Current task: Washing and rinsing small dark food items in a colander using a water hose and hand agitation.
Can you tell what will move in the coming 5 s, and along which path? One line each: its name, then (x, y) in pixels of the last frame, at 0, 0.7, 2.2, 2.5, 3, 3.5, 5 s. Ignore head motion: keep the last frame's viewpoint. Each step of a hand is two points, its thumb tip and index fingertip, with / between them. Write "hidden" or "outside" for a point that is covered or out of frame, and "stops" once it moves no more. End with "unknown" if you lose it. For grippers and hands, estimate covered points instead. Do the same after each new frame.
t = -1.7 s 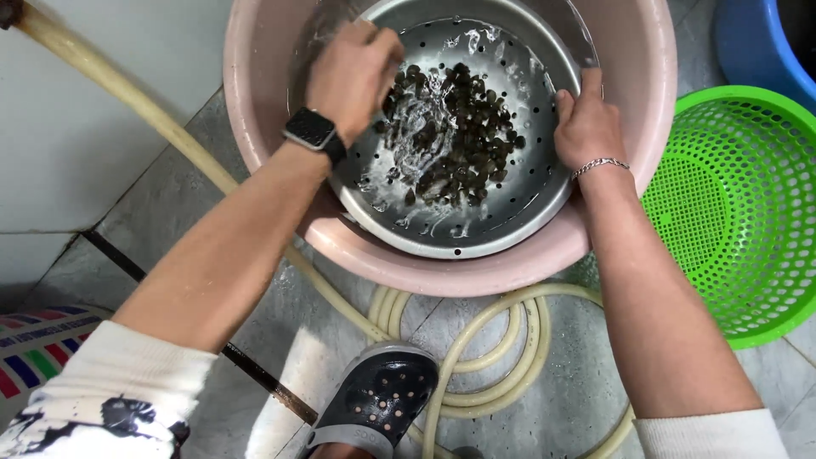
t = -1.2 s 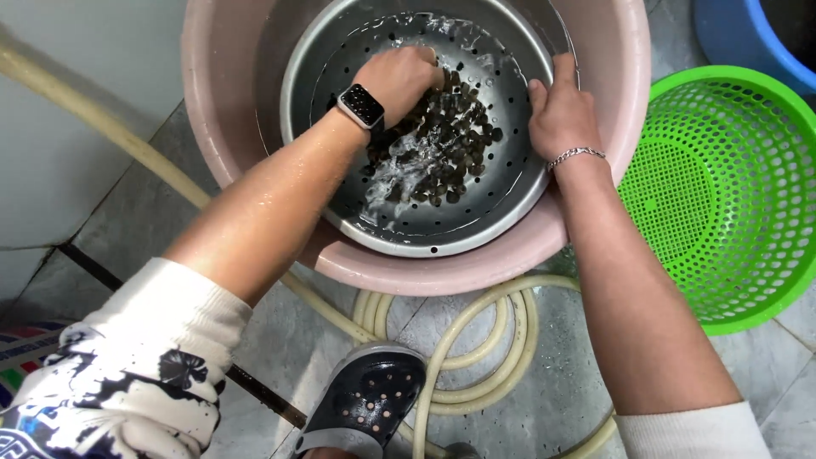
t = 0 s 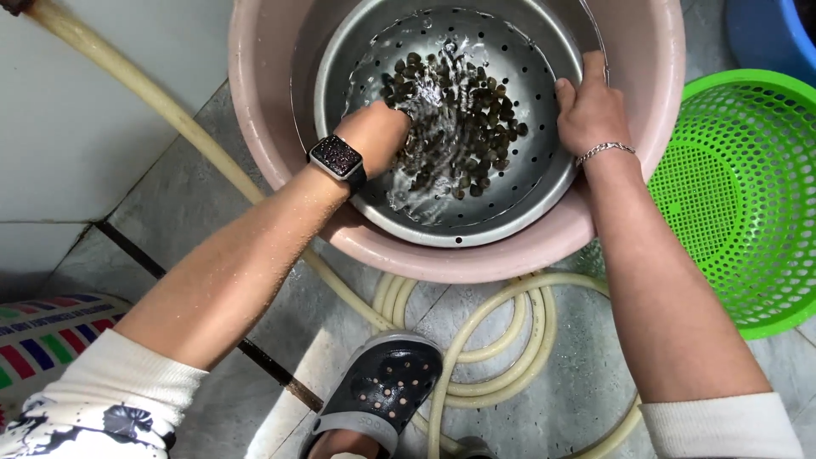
round perforated metal colander: (449, 110) (448, 112) (513, 129) (457, 115) (437, 117) (447, 111) (444, 105)
pile of small dark snails: (454, 125) (453, 123) (496, 141) (467, 133) (451, 124) (447, 120) (447, 117)
left hand: (378, 139)/(384, 152) (393, 147)/(392, 132) outside (417, 133)/(414, 97) (484, 172)/(518, 130) (398, 55)/(387, 12) (412, 71)/(401, 74)
right hand: (564, 81)/(580, 73) (562, 81)/(577, 70) (553, 105)/(557, 106) (560, 86)/(580, 74) (547, 82)/(561, 68) (559, 69)/(568, 58) (561, 77)/(577, 68)

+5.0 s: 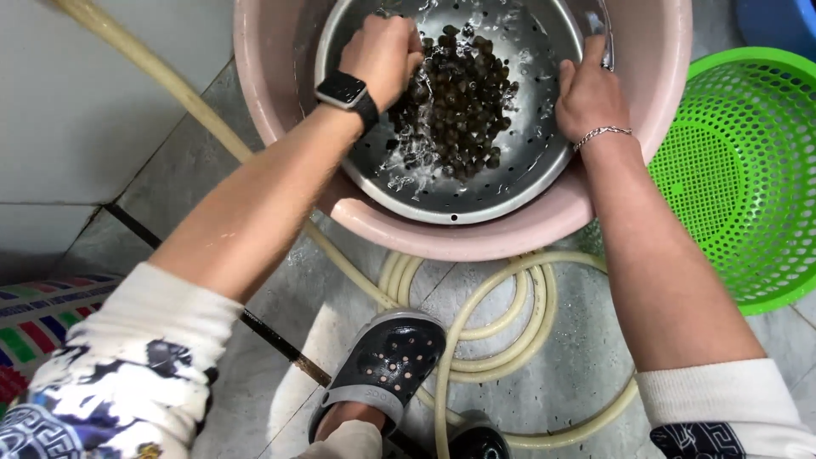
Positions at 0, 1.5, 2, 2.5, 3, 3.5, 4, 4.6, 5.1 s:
left hand: (419, 55)/(408, 58) (434, 87)/(416, 81) (433, 124)/(436, 115) (427, 107)/(442, 94) (453, 112)/(429, 99) (459, 115)/(437, 107) (447, 133)/(437, 112) (453, 133)/(457, 123) (440, 111)/(425, 95)
right hand: (569, 61)/(585, 52) (563, 60)/(578, 53) (561, 62)/(579, 53) (559, 62)/(578, 51) (559, 63)/(578, 51) (557, 63)/(577, 51) (557, 64)/(577, 51) (557, 66)/(577, 51) (555, 71)/(573, 53)

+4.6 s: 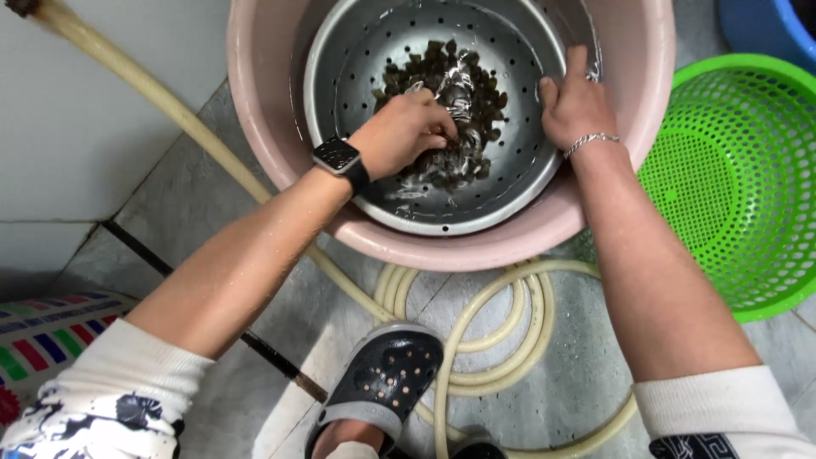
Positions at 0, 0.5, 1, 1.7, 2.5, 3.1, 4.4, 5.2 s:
left hand: (446, 145)/(450, 136) (432, 124)/(418, 109) (422, 129)/(407, 96) (395, 72)/(401, 65) (350, 69)/(325, 30) (342, 70)/(323, 39) (466, 140)/(460, 145) (468, 178)/(476, 166)

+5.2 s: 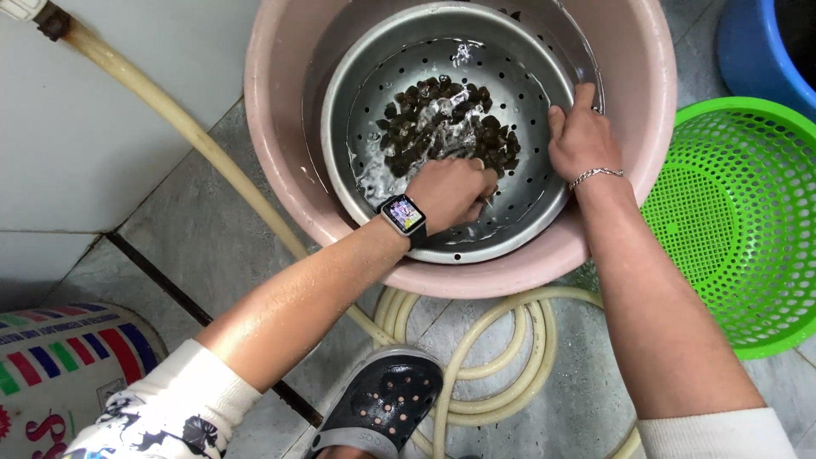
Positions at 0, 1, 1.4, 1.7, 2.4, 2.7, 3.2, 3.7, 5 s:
single small dark snail: hidden hidden hidden hidden (496, 165) (489, 182) (461, 181) hidden hidden
left hand: (470, 203)/(478, 192) (483, 196)/(501, 189) (480, 179)/(488, 180) (474, 180)/(484, 181) (493, 177)/(501, 149) (488, 191)/(492, 166) (459, 187)/(453, 172) (421, 162)/(414, 155) (357, 104)/(319, 94)
right hand: (555, 107)/(574, 103) (551, 110)/(573, 106) (551, 114)/(573, 99) (550, 115)/(573, 100) (546, 115)/(570, 101) (547, 115)/(572, 100) (549, 117)/(573, 99) (544, 117)/(568, 104) (573, 105)/(585, 94)

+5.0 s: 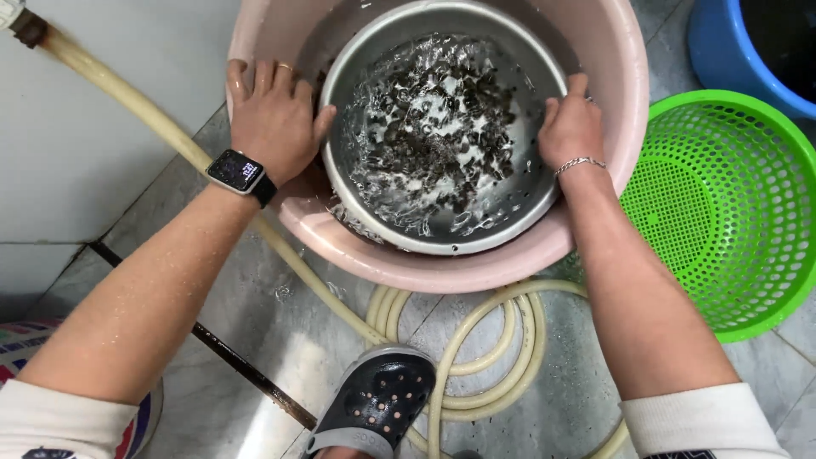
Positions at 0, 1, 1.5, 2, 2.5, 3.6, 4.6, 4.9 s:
pile of small dark snails: (433, 130) (440, 135) (440, 134) (442, 132) (448, 143) (437, 129) (431, 133) (432, 136)
left hand: (340, 104)/(303, 96) (342, 112)/(305, 92) (340, 105)/(321, 69) (438, 157)/(430, 155) (435, 150)/(431, 138) (425, 157)/(439, 159) (422, 203)/(429, 193) (371, 122)/(377, 86)
right hand: (552, 100)/(564, 90) (556, 96)/(565, 92) (551, 102)/(563, 97) (548, 103)/(560, 96) (545, 101)/(558, 95) (544, 101)/(558, 94) (539, 99)/(553, 89) (532, 104)/(549, 94)

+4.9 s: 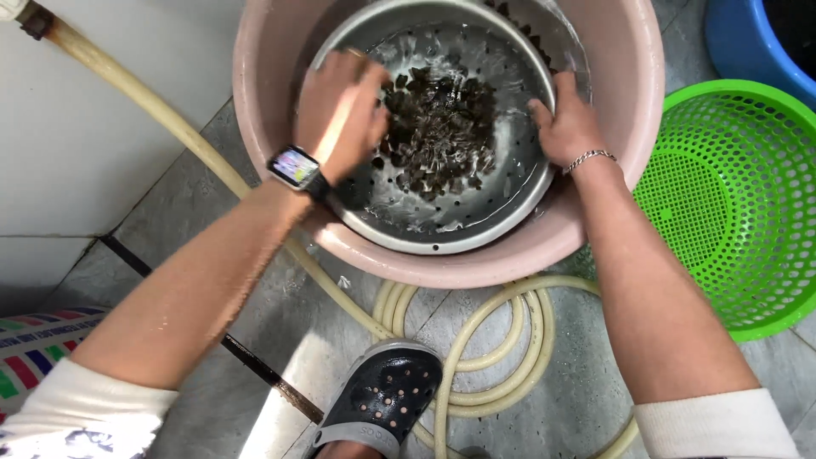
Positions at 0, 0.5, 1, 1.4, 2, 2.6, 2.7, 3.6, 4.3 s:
round perforated metal colander: (433, 124) (447, 114) stops
left hand: (374, 116)/(380, 79) (336, 108)/(309, 83) (330, 96)/(311, 75) (330, 99)/(313, 75) (331, 101)/(313, 78) (331, 100)/(313, 84) stops
right hand: (538, 97)/(556, 87) (563, 83)/(574, 81) (561, 97)/(568, 94) (563, 96)/(570, 92) stops

